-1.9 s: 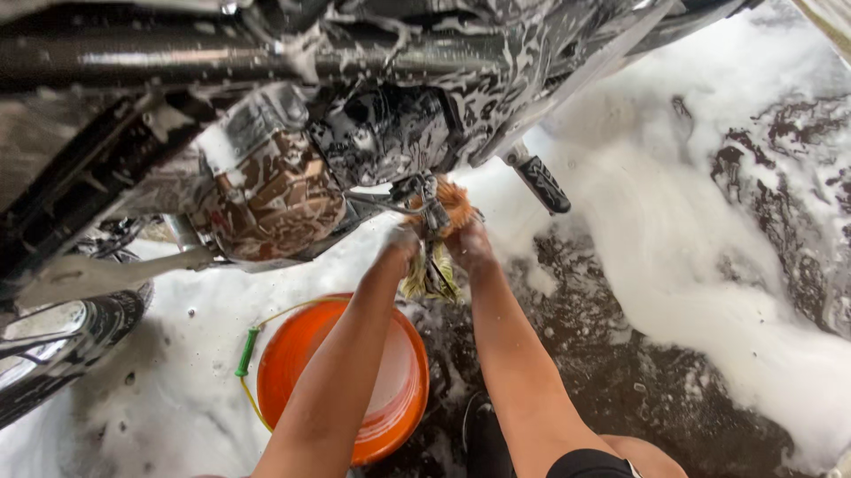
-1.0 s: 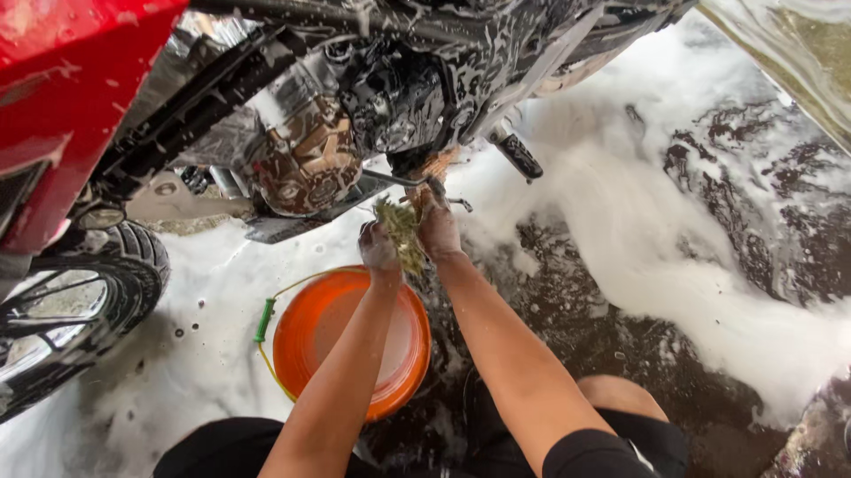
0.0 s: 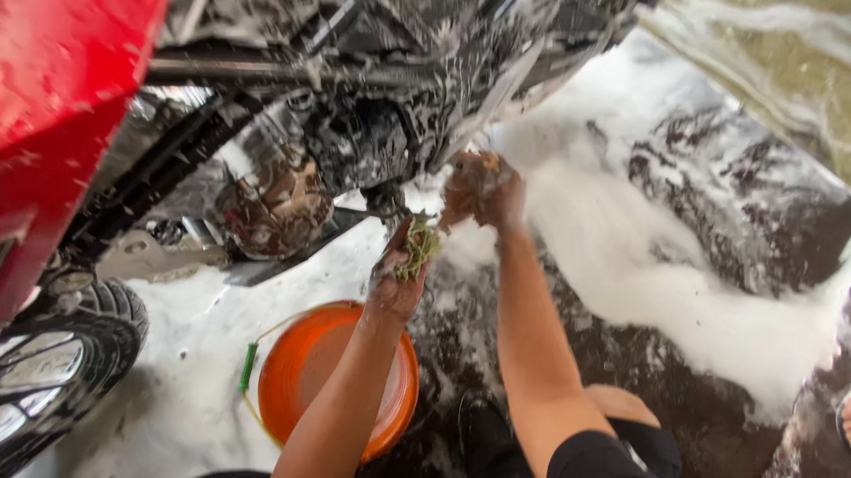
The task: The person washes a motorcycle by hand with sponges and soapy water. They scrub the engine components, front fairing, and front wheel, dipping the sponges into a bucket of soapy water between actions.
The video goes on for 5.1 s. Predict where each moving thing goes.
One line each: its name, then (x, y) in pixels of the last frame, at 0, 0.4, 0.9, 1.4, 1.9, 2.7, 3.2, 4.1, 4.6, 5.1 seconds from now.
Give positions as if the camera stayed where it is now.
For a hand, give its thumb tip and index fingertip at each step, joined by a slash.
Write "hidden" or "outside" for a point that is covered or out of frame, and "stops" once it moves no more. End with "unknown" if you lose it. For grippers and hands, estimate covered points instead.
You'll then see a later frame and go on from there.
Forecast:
green shaggy wash mitt: (419, 247) (393, 179) (356, 146) (326, 119) (333, 152) (274, 181) (257, 188) (287, 183) (310, 183) (264, 233)
orange shaggy wash mitt: (471, 186) (520, 115) (394, 114) (394, 117) (402, 180) (318, 112) (308, 105) (339, 139) (398, 120) (347, 204)
left hand: (406, 252)/(411, 217) (391, 193)/(375, 141) (341, 137)/(331, 115) (361, 150)/(306, 135) (331, 176)/(315, 126) (296, 193)/(250, 172) (277, 203)/(239, 165) (293, 231)/(256, 181) (299, 225)/(295, 192) (261, 267)/(221, 229)
right hand: (480, 163)/(481, 163) (489, 120)/(504, 99) (338, 153)/(342, 101) (335, 166)/(356, 125) (356, 192)/(369, 168) (230, 146)/(232, 130) (236, 176)/(229, 133) (299, 209)/(311, 153) (355, 156)/(405, 123) (350, 222)/(334, 204)

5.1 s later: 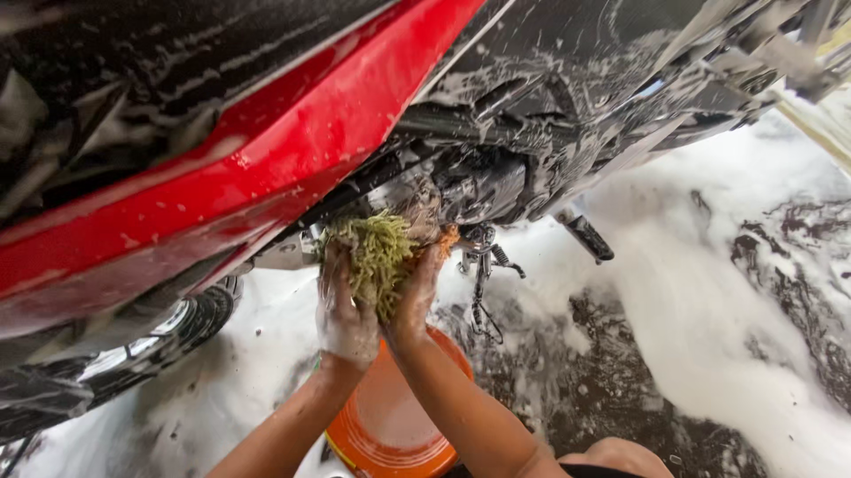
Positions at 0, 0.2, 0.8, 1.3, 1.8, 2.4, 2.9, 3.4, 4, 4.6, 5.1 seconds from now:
green shaggy wash mitt: (376, 255) (390, 230) (339, 272) (276, 264) (305, 264) (316, 249) (322, 257) (318, 258) (374, 308) (413, 339) (293, 248)
orange shaggy wash mitt: (443, 240) (440, 228) (421, 241) (412, 140) (338, 232) (345, 224) (340, 230) (346, 239) (381, 356) (385, 332) (390, 309)
left hand: (365, 284)/(343, 243) (372, 263)/(362, 224) (291, 289)/(288, 263) (275, 263)/(282, 239) (306, 266)/(313, 248) (313, 254)/(319, 255) (248, 222)/(259, 207) (257, 231)/(268, 217) (364, 289)/(366, 287) (406, 361)/(401, 362) (258, 257)/(270, 247)
right hand: (445, 258)/(429, 237) (459, 237)/(424, 224) (402, 257)/(402, 248) (317, 191)/(323, 161) (319, 238)/(325, 208) (324, 247)/(321, 219) (325, 254)/(315, 228) (333, 261)/(328, 247) (375, 337)/(376, 327) (409, 363)/(417, 362) (382, 303)/(371, 308)

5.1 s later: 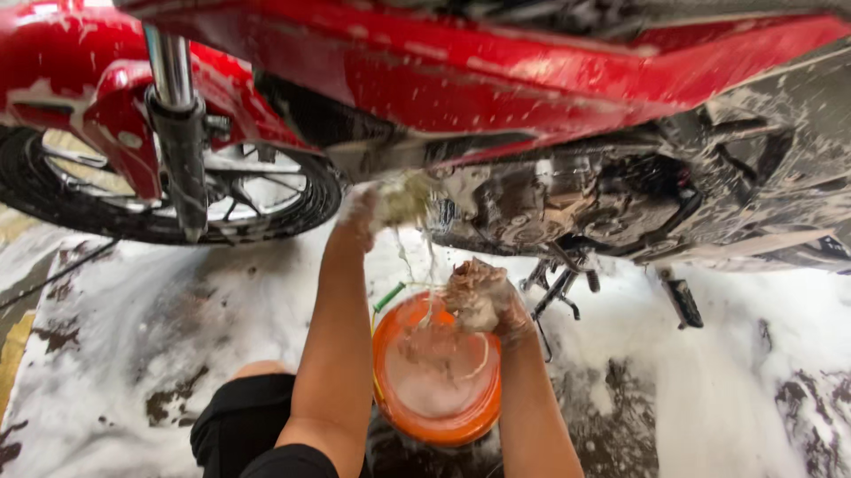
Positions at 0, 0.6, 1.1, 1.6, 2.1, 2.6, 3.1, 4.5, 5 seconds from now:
green shaggy wash mitt: (403, 199) (409, 198) (421, 212) (412, 202) (405, 212) (408, 212) (430, 215) (288, 125) (321, 91)
orange shaggy wash mitt: (475, 289) (479, 269) (477, 271) (506, 237) (554, 195) (531, 188) (485, 247) (543, 130) (413, 139)
left hand: (374, 191)/(384, 189) (411, 184)/(424, 180) (418, 207)/(431, 203) (429, 200)/(442, 196) (428, 207)/(441, 204) (432, 192)/(447, 189) (420, 195)/(431, 188) (297, 136)/(293, 84) (362, 101)/(336, 57)
right hand: (473, 281)/(456, 280) (489, 255)/(465, 247) (503, 286)/(481, 242) (509, 251)/(521, 204) (500, 183)/(536, 163) (487, 210)/(504, 172) (467, 252)/(476, 234) (445, 144)/(540, 106) (374, 146)/(411, 106)

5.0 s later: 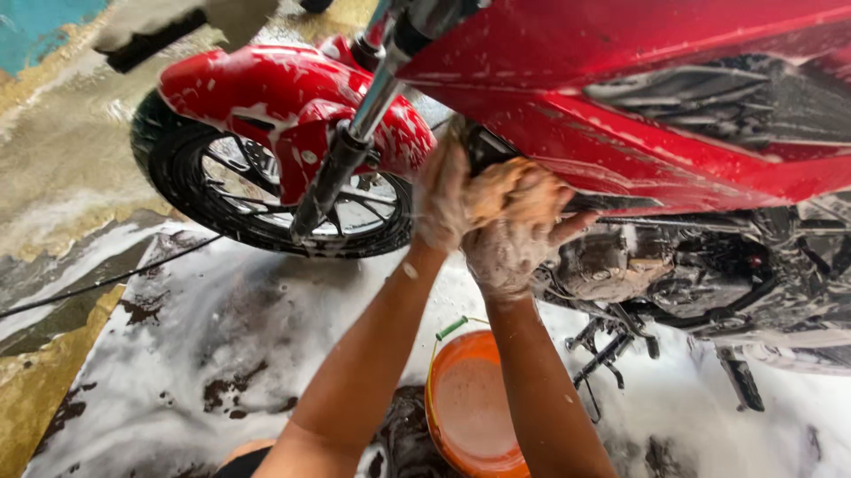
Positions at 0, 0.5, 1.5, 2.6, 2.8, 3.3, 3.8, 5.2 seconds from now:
green shaggy wash mitt: (449, 143) (467, 309) (341, 290) (350, 64) (371, 72) (377, 57) (392, 95) (325, 155)
orange shaggy wash mitt: (516, 194) (525, 324) (383, 287) (360, 86) (422, 66) (384, 78) (450, 137) (455, 103)
orange bucket with green handle grip: (492, 404) (503, 392) (366, 303) stops
left hand: (486, 159)/(466, 117) (491, 318)/(488, 310) (353, 259)/(344, 254) (339, 103)/(352, 67) (349, 119)/(371, 91) (376, 85)/(387, 74) (406, 148)/(412, 124) (338, 59)/(348, 43)
right hand: (475, 192)/(524, 169) (530, 307)/(536, 306) (375, 290)/(375, 281) (351, 81)/(354, 78) (394, 68)/(395, 77) (362, 59)/(363, 73) (445, 148)/(453, 142) (441, 110)/(458, 101)

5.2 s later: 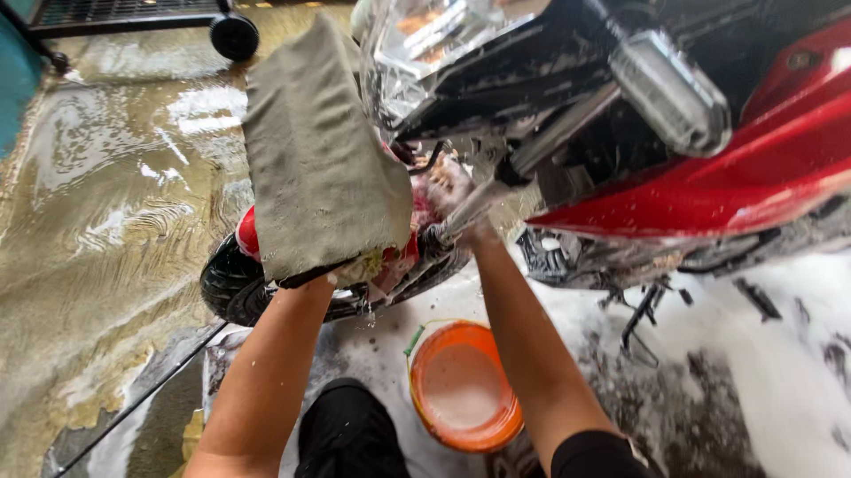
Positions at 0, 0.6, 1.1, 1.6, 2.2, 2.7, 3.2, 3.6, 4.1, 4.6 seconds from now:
green shaggy wash mitt: (362, 268) (374, 249) (384, 280) (385, 263) (372, 245) (372, 265) (245, 204) (258, 199) (254, 192) (367, 257)
orange shaggy wash mitt: (441, 179) (475, 244) (508, 152) (463, 154) (400, 142) (418, 178) (427, 215) (411, 243) (369, 232) (419, 263)
left hand: (351, 190)/(351, 172) (375, 209)/(381, 189) (409, 236)/(420, 223) (404, 187)/(412, 178) (393, 188)/(399, 181) (395, 185)/(402, 180) (302, 180)/(305, 177) (291, 187)/(294, 186) (287, 185)/(287, 182) (379, 272)/(372, 253)
right hand: (432, 188)/(443, 176) (477, 247)/(473, 233) (450, 158)/(475, 123) (438, 153)/(465, 129) (435, 118)/(421, 114) (436, 183)/(440, 172) (356, 173)/(366, 162) (318, 240)/(363, 197) (375, 240)/(365, 224) (426, 250)/(407, 235)

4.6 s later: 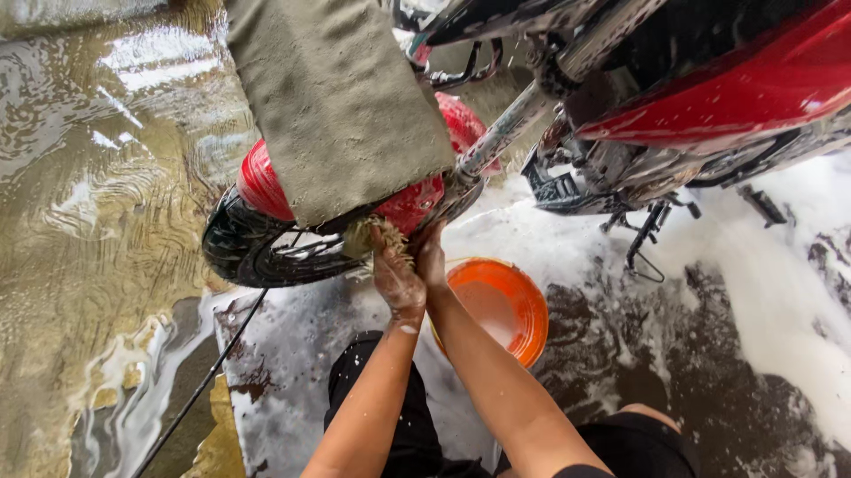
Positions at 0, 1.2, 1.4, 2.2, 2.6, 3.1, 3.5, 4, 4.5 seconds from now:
green shaggy wash mitt: (374, 240) (392, 232) (399, 234) (457, 291) (448, 305) (424, 285) (391, 248) (389, 238) (366, 217)
orange shaggy wash mitt: (428, 236) (438, 235) (433, 252) (473, 268) (491, 274) (457, 223) hidden hidden hidden
left hand: (389, 255)/(378, 235) (399, 235)/(396, 223) (387, 233)/(393, 220) (473, 285)/(468, 298) (486, 307)/(472, 314) (416, 264)/(429, 255) (363, 221)/(367, 216) (394, 227)/(390, 214) (381, 205)/(377, 209)
right hand: (433, 223)/(410, 209) (450, 212)/(433, 201) (431, 225)/(414, 219) (478, 322)/(480, 317) (488, 276)/(475, 273) (469, 208)/(448, 199) (427, 207)/(412, 209) (427, 200)/(413, 199) (431, 197)/(414, 195)

